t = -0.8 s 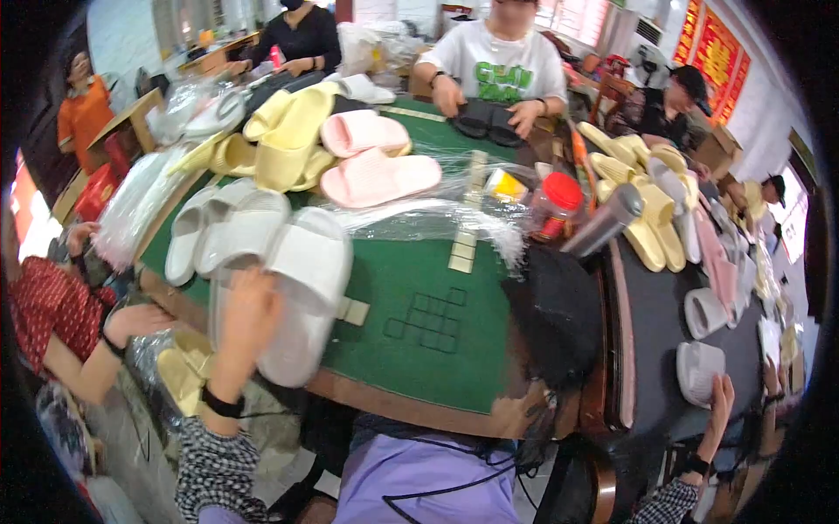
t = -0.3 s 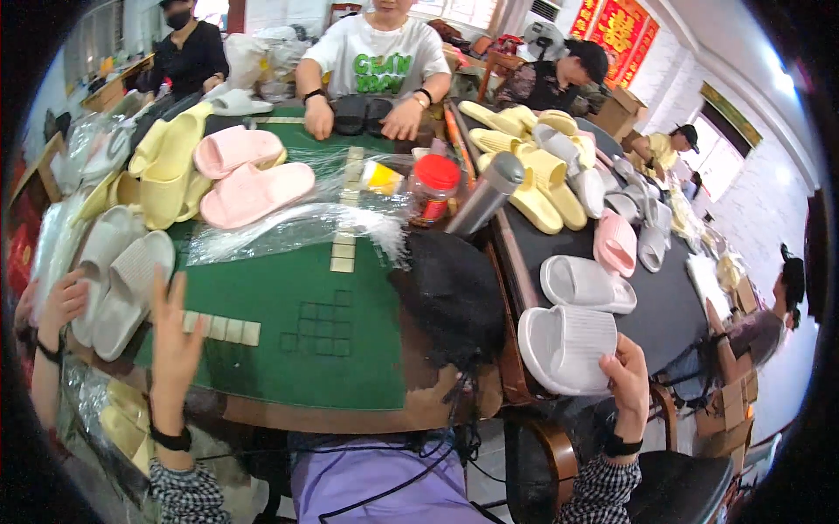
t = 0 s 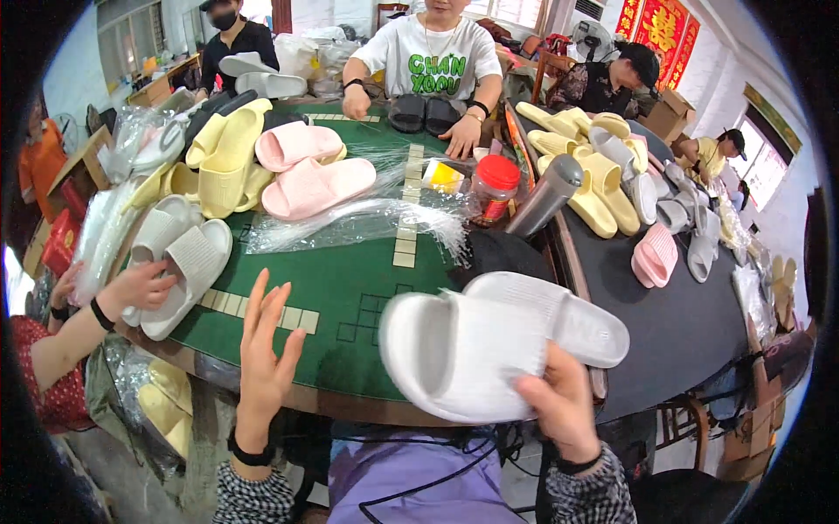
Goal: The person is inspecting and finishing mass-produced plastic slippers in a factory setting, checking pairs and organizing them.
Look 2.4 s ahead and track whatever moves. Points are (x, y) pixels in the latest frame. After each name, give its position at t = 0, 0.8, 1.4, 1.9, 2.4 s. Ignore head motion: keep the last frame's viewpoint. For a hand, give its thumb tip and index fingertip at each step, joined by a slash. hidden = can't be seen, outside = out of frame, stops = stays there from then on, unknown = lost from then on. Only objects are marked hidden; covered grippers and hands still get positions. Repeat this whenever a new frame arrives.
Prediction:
light gray slipper: (465, 358) (334, 331) (342, 335) (352, 332) (350, 330)
light gray slipper: (557, 316) (402, 294) (404, 334) (416, 340) (416, 340)
left hand: (298, 332)/(288, 287) (313, 358)/(300, 298) (314, 355)/(316, 306) (329, 357)/(334, 316) (387, 366)/(391, 327)
right hand: (515, 380)/(507, 345) (415, 285)/(424, 264) (434, 328)/(442, 292) (482, 347)/(478, 327) (674, 240)/(675, 235)

